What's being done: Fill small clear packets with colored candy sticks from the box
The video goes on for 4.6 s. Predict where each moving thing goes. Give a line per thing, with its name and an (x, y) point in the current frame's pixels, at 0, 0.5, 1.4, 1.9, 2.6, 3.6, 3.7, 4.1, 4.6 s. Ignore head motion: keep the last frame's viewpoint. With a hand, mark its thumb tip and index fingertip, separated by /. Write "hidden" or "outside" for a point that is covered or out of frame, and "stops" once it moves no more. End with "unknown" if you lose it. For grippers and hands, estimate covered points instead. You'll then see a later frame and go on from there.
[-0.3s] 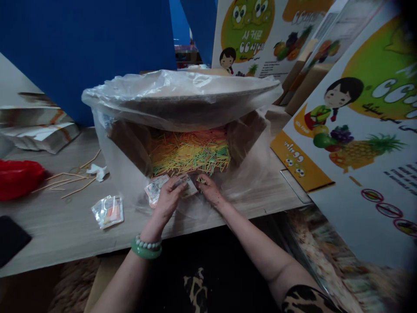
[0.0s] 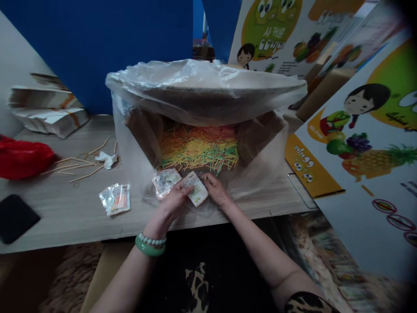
small clear printed packet: (195, 189) (195, 189) (192, 191) (188, 196) (187, 198) (167, 204) (152, 203) (125, 197) (115, 196)
bunch of colored candy sticks: (205, 178) (209, 178) (210, 173) (209, 171) (192, 183) hidden hidden hidden hidden
left hand: (197, 186)/(196, 184) (196, 185)/(197, 184) (192, 187)/(190, 196) (193, 191)/(183, 199) (195, 191)/(189, 198) (169, 196)/(176, 199) (147, 196)/(150, 202) (119, 181)/(125, 186) (124, 196)/(112, 198)
right hand: (204, 181)/(202, 180) (205, 179)/(204, 181) (212, 165)/(212, 166) (210, 162)/(211, 163) (193, 175)/(194, 178) (176, 202)/(179, 205) (169, 204)/(170, 207) (176, 181)/(177, 178) (175, 179)/(177, 172)

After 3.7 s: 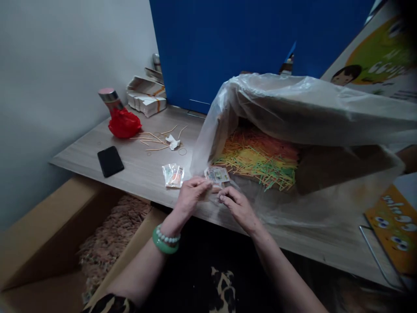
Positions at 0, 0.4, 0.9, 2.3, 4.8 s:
small clear printed packet: (214, 189) (182, 175) (174, 171) stops
small clear printed packet: hidden (217, 176) (218, 175) (243, 201) (229, 206)
left hand: (212, 181)/(210, 187) (182, 160)/(183, 166) (180, 174)/(170, 172) (249, 198)/(245, 201) (236, 203)/(232, 204)
right hand: (223, 196)/(223, 199) (227, 178)/(227, 176) (224, 177)/(227, 171) (256, 188)/(252, 194) (276, 161)/(272, 162)

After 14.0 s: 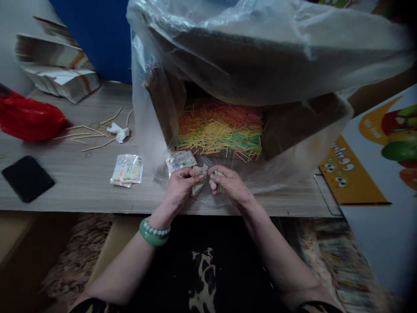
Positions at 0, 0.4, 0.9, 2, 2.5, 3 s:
small clear printed packet: (199, 178) (196, 178) (201, 189) (195, 187) (156, 186) (128, 169)
bunch of colored candy sticks: (218, 182) (218, 180) (207, 172) hidden hidden hidden
left hand: (207, 177)/(202, 177) (200, 179)/(193, 186) (208, 188)/(198, 190) (194, 181)/(197, 184) (152, 178)/(157, 184) (127, 163)/(120, 159)
right hand: (210, 176)/(207, 175) (212, 169)/(212, 170) (211, 155)/(213, 159) (200, 184)/(203, 188) (164, 191)/(160, 193) unknown

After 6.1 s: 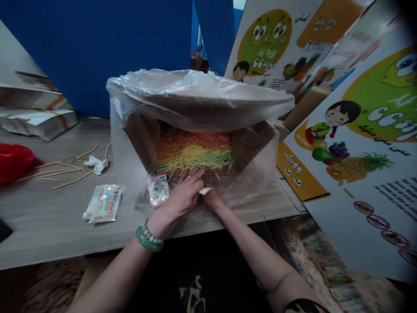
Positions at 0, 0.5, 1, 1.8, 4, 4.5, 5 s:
small clear printed packet: (204, 190) (188, 185) (183, 198) (177, 193) hidden (175, 188) (175, 190)
bunch of colored candy sticks: hidden (201, 184) (201, 182) (199, 184) (200, 164) (192, 172) (188, 175)
left hand: (196, 191)/(204, 192) (191, 183)/(192, 181) (187, 193)/(188, 193) (181, 188)/(181, 194) unknown
right hand: (194, 187)/(191, 181) (195, 187)/(193, 183) (196, 182)/(195, 184) (195, 183)/(195, 185) (198, 158)/(200, 160) (190, 163)/(191, 165) (188, 165)/(190, 167)

